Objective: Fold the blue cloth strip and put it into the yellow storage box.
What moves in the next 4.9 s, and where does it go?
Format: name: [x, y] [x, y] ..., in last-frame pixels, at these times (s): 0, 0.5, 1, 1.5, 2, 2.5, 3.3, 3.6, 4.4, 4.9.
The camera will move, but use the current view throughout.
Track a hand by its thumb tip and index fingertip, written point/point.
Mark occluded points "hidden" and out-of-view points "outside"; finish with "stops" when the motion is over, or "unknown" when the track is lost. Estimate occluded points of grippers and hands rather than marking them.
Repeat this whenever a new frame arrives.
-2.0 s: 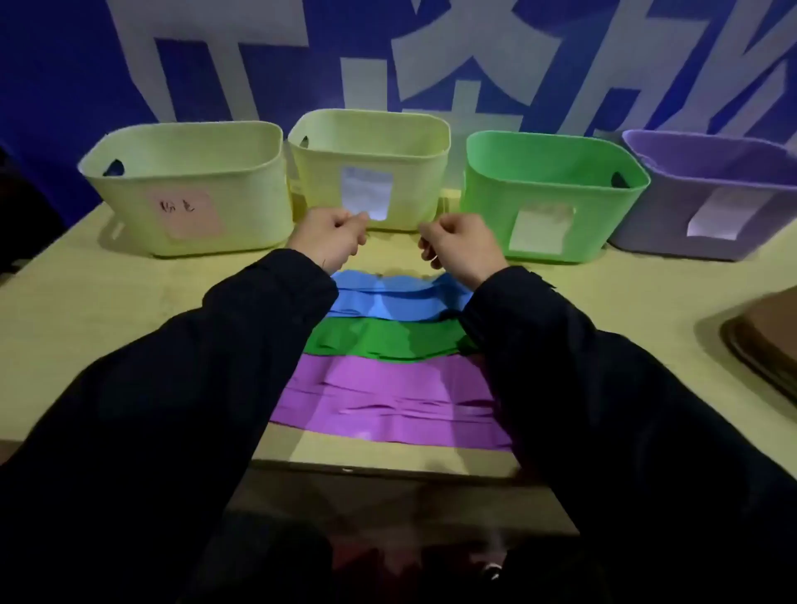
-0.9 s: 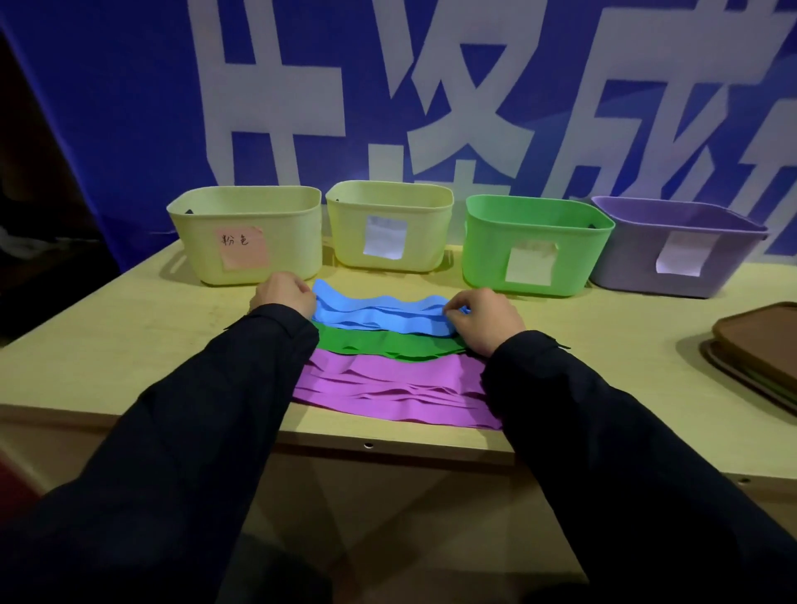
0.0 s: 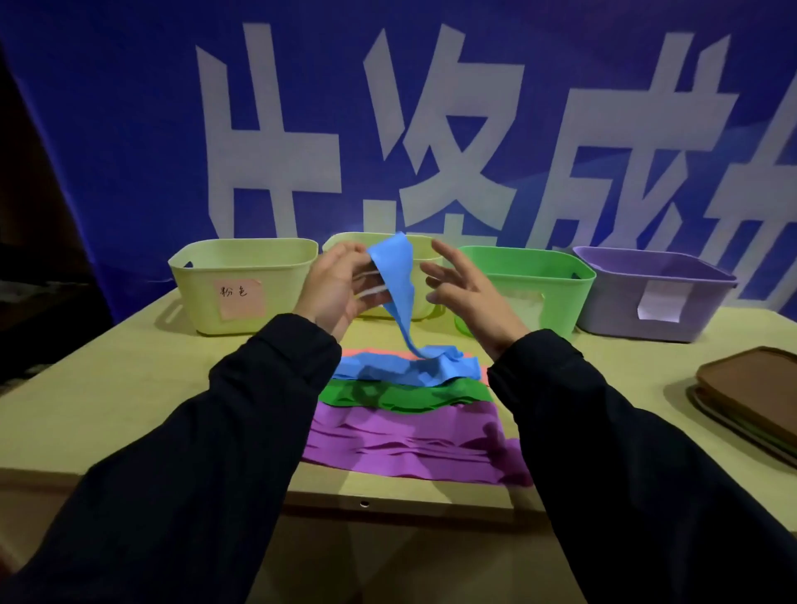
blue cloth strip: [402, 303] [407, 325] [413, 291] [424, 332] [419, 338] [402, 359] [401, 371] [402, 364] [404, 359] [402, 345]
left hand: [369, 255]/[370, 256] [361, 267]/[366, 271] [418, 307]/[420, 302] [435, 343]/[430, 330] [402, 301]/[419, 302] [418, 297]/[411, 297] [417, 309]/[408, 292] [395, 297]/[404, 293] [407, 291]/[413, 299] [402, 255]/[418, 259]
right hand: [426, 297]/[425, 249] [404, 288]/[410, 294] [433, 206]/[430, 210] [431, 264]/[425, 261] [421, 270]/[412, 268] [412, 285]/[406, 287] [411, 308]/[410, 295] [418, 298]/[417, 294] [418, 283]/[420, 288] [413, 254]/[418, 261]

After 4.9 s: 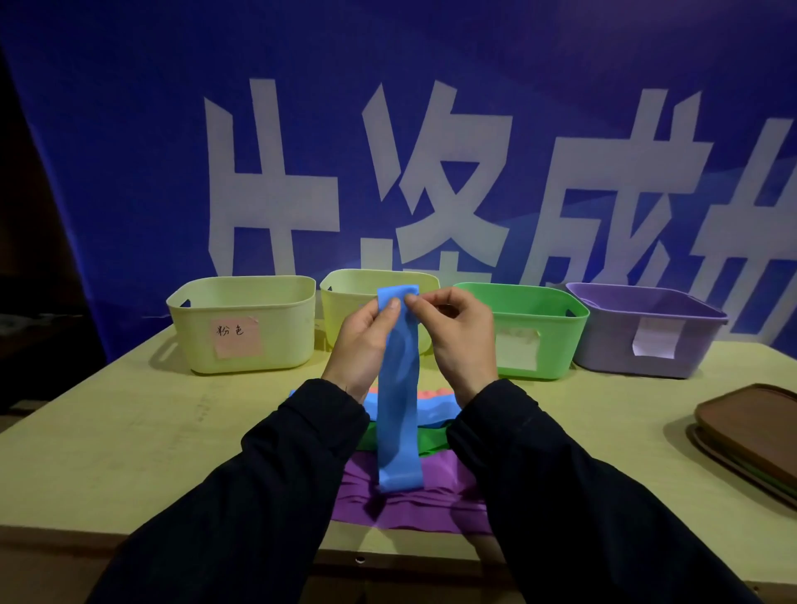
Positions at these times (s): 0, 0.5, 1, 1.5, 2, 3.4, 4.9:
blue cloth strip: [398, 387] [400, 388] [401, 397] [391, 407] [400, 412] [404, 420] [433, 405]
left hand: [399, 299]/[414, 301] [394, 304]/[412, 304] [399, 309]/[412, 317] [398, 325]/[409, 316] [389, 334]/[400, 324] [397, 345]/[396, 326] [394, 355]/[396, 352]
right hand: [409, 297]/[414, 304] [412, 300]/[417, 307] [412, 308]/[410, 313] [412, 321]/[410, 324] [418, 329]/[413, 325] [409, 344]/[404, 336] [406, 346]/[426, 349]

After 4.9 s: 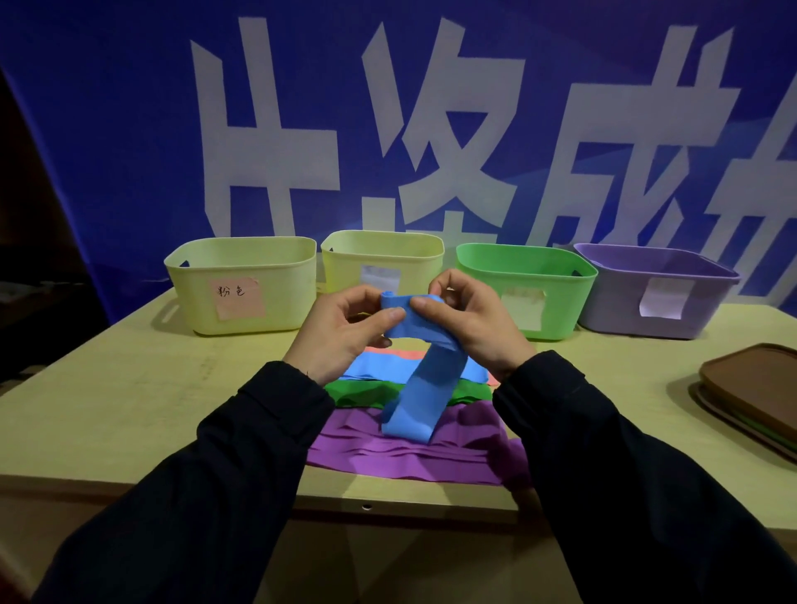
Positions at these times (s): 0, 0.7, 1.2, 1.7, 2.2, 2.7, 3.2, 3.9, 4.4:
blue cloth strip: [438, 361] [445, 347] [448, 347] [441, 336] [432, 339] [423, 355] [423, 354] [436, 327] [441, 332]
left hand: [399, 312]/[400, 308] [390, 310]/[401, 287] [387, 314]/[397, 295] [385, 313]/[387, 300] [385, 323]/[384, 300] [384, 334]/[391, 321] [369, 330]/[374, 310] [378, 301]/[379, 281] [389, 320]/[388, 311]
right hand: [411, 302]/[432, 305] [406, 313]/[419, 319] [410, 324]/[422, 326] [417, 320]/[428, 320] [418, 324]/[436, 332] [428, 352]/[440, 356] [442, 353]/[456, 355] [478, 325]/[481, 326] [478, 335]/[475, 330]

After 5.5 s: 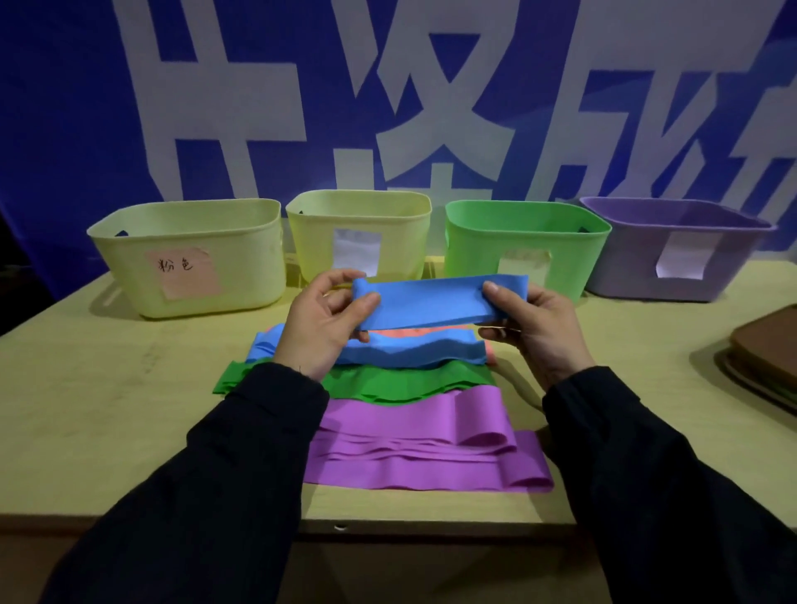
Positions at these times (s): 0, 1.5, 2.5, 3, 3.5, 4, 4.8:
blue cloth strip: [436, 303] [431, 309] [426, 308] [429, 305] [436, 308] [432, 309] [420, 320]
left hand: [374, 297]/[369, 278] [389, 304]/[379, 282] [385, 296]/[366, 281] [383, 298]/[362, 280] [377, 298]/[382, 277] [385, 306]/[388, 285] [391, 313]/[390, 287]
right hand: [484, 288]/[480, 296] [469, 297]/[463, 303] [472, 297]/[466, 304] [474, 294]/[467, 302] [471, 298]/[465, 304] [466, 300]/[460, 303] [451, 313]/[446, 311]

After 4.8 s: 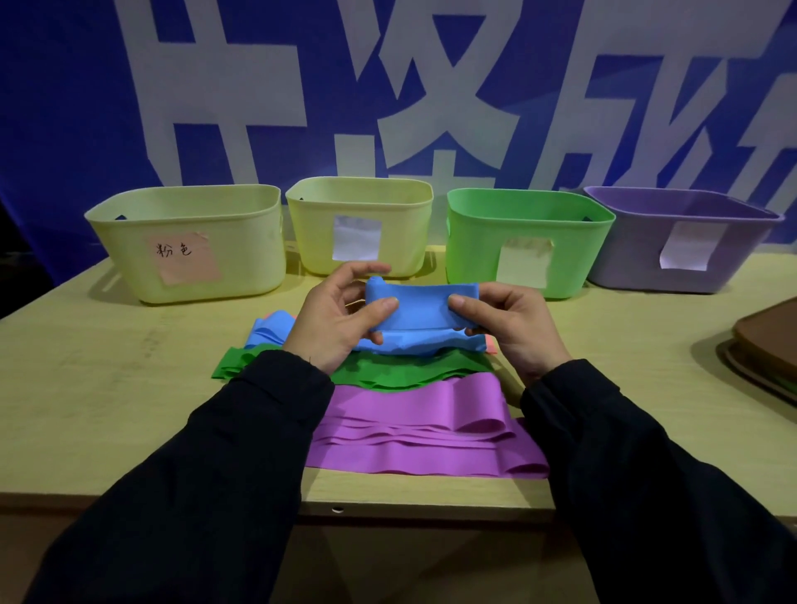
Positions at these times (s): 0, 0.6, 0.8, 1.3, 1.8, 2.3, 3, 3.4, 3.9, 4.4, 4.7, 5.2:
left hand: [391, 300]/[390, 273] [395, 304]/[390, 277] [397, 304]/[401, 282] [401, 309]/[393, 287] [431, 297]/[426, 280] [427, 302]/[425, 278] [418, 293]/[423, 268] [428, 303]/[419, 275] [417, 300]/[428, 280] [420, 307]/[427, 284] [422, 316]/[430, 290] [434, 306]/[431, 298]
right hand: [451, 300]/[446, 298] [447, 304]/[442, 308] [450, 302]/[446, 304] [442, 311]/[444, 313] [445, 302]/[448, 309] [448, 303]/[448, 306] [449, 299]/[447, 296] [443, 304]/[444, 300] [439, 307]/[440, 301] [438, 307]/[443, 303] [437, 311]/[449, 304] [429, 312]/[455, 314]

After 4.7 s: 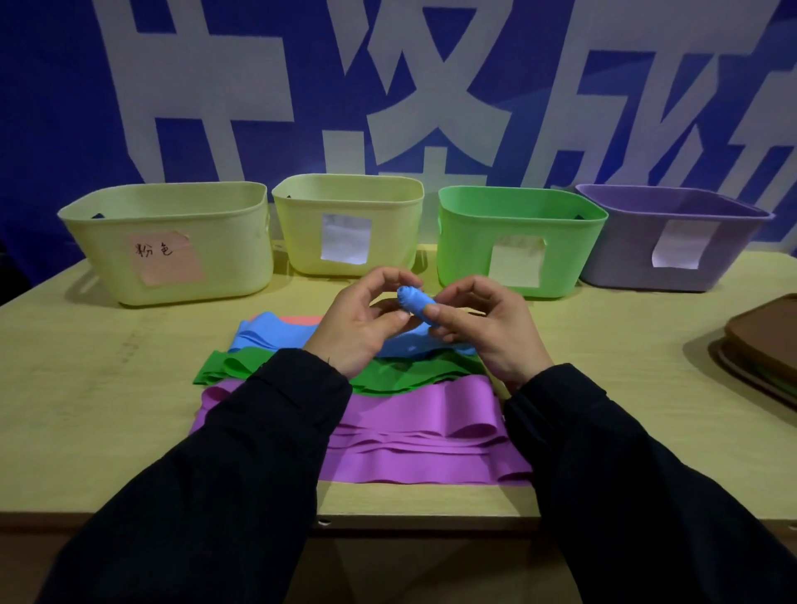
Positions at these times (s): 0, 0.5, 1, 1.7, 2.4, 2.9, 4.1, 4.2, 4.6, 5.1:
blue cloth strip: [418, 304] [416, 306] [421, 273] [353, 175] hidden hidden hidden hidden hidden hidden
blue cloth strip: [394, 345] [394, 345] [394, 345] [394, 345] [394, 345] [339, 338] [393, 248] [405, 228] [402, 289] [386, 382]
left hand: [412, 318]/[420, 291] [425, 308]/[422, 300] [417, 277]/[408, 257] [344, 177]/[340, 172] [355, 214]/[358, 221] [250, 304]/[228, 325] [370, 128]/[371, 113] [387, 87]/[390, 69] [399, 84]/[403, 66] [385, 279]/[383, 269]
right hand: [428, 312]/[440, 306] [419, 314]/[446, 315] [426, 279]/[430, 271] [358, 178]/[374, 171] [362, 218]/[371, 231] [361, 284]/[371, 289] [403, 146]/[397, 136] [415, 110]/[408, 112] [408, 86]/[414, 105] [404, 282]/[404, 272]

